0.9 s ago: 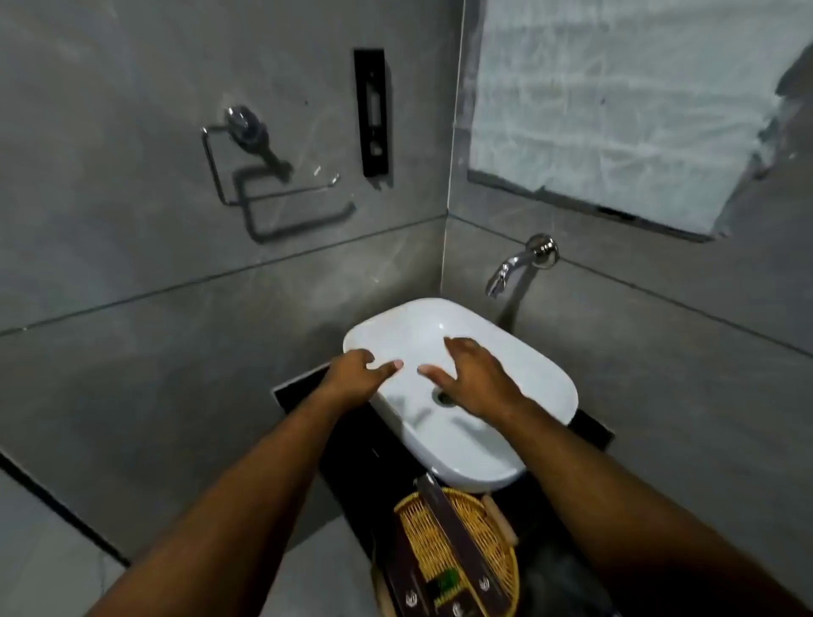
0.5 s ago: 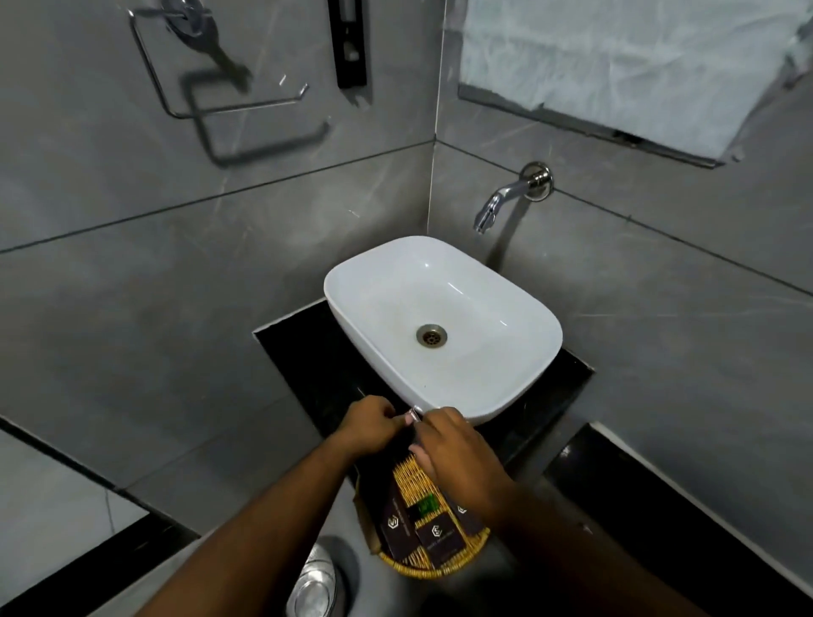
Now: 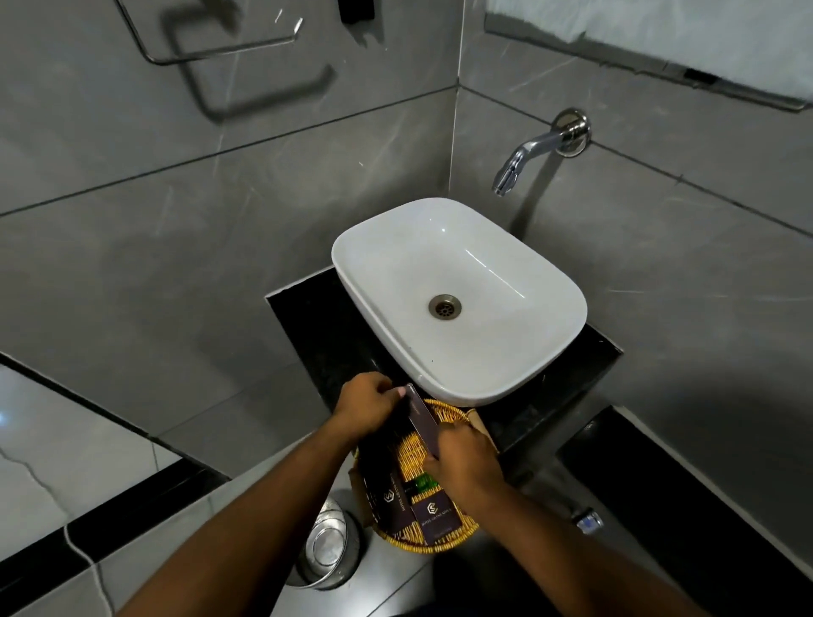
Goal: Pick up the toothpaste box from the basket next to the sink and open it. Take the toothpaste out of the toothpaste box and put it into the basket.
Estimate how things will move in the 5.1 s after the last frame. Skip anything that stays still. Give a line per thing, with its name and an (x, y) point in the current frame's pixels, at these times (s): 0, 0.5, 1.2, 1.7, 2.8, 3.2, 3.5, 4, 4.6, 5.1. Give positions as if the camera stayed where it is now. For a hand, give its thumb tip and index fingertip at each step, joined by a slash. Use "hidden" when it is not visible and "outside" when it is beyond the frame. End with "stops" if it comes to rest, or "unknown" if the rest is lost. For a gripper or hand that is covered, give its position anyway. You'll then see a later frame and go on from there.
long brown toothpaste box: (429, 433) (417, 403) (400, 411) (401, 372) (290, 314) (383, 413) (375, 420) (376, 410) (358, 416) (319, 427)
white toothbrush: hidden hidden hidden hidden (435, 368) (400, 445) (400, 441) (414, 439) (425, 440) (432, 443)
small red and blue toothpaste tube: hidden hidden hidden hidden (487, 369) (435, 390) (482, 363) (456, 487) stops
left hand: (403, 387)/(399, 397) (384, 332)/(383, 350) (402, 370)/(404, 369) (418, 393)/(418, 377) (315, 334)/(310, 321) (423, 436)/(430, 419) (413, 442)/(409, 414) (413, 426)/(396, 408) (388, 411)/(380, 397) (347, 420)/(343, 411)
right hand: (426, 454)/(438, 444) (410, 431)/(426, 408) (410, 322)/(419, 341) (446, 318)/(444, 335) (517, 337)/(493, 367) (450, 333)/(454, 382) (505, 306)/(497, 357) (401, 438)/(423, 448) (431, 449)/(447, 455) (437, 448)/(438, 436)

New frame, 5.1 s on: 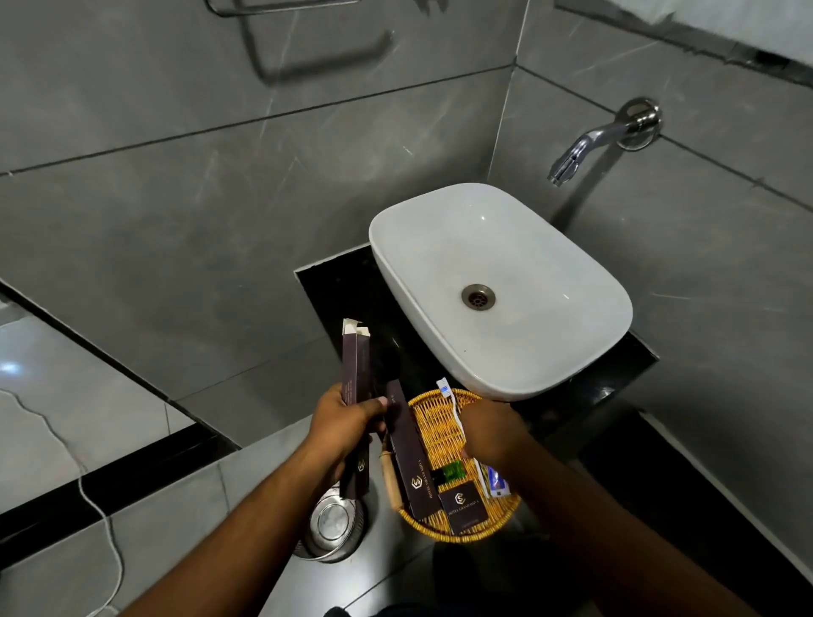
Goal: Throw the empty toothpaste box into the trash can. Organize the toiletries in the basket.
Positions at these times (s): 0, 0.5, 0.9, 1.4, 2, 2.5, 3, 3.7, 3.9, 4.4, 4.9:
long brown toothpaste box: (356, 407) (331, 411) (286, 437) (298, 483) (326, 503) hidden hidden hidden hidden hidden hidden
white toothbrush: (462, 433) (464, 438) (450, 425) (434, 413) (439, 414) (461, 441) (475, 452) (465, 452) stops
small red and blue toothpaste tube: (495, 480) (495, 480) hidden hidden hidden (470, 433) (484, 440) (483, 444) (485, 439) stops
left hand: (383, 403)/(378, 393) (358, 393)/(352, 392) (286, 413)/(280, 430) (303, 482)/(290, 482) (323, 455)/(317, 455) (439, 419)/(442, 426) (456, 422)/(457, 431) (448, 431)/(452, 449) (458, 424)/(459, 447) (459, 422)/(455, 441) (457, 424)/(452, 447)
right hand: (468, 438)/(469, 426) (456, 445)/(457, 435) (456, 435)/(460, 435) (435, 425)/(449, 439) (446, 427)/(455, 438) (479, 457)/(478, 461) (488, 452)/(490, 448) (486, 480)/(481, 476) (490, 475)/(485, 466) (491, 473)/(490, 452) (493, 457)/(493, 446)

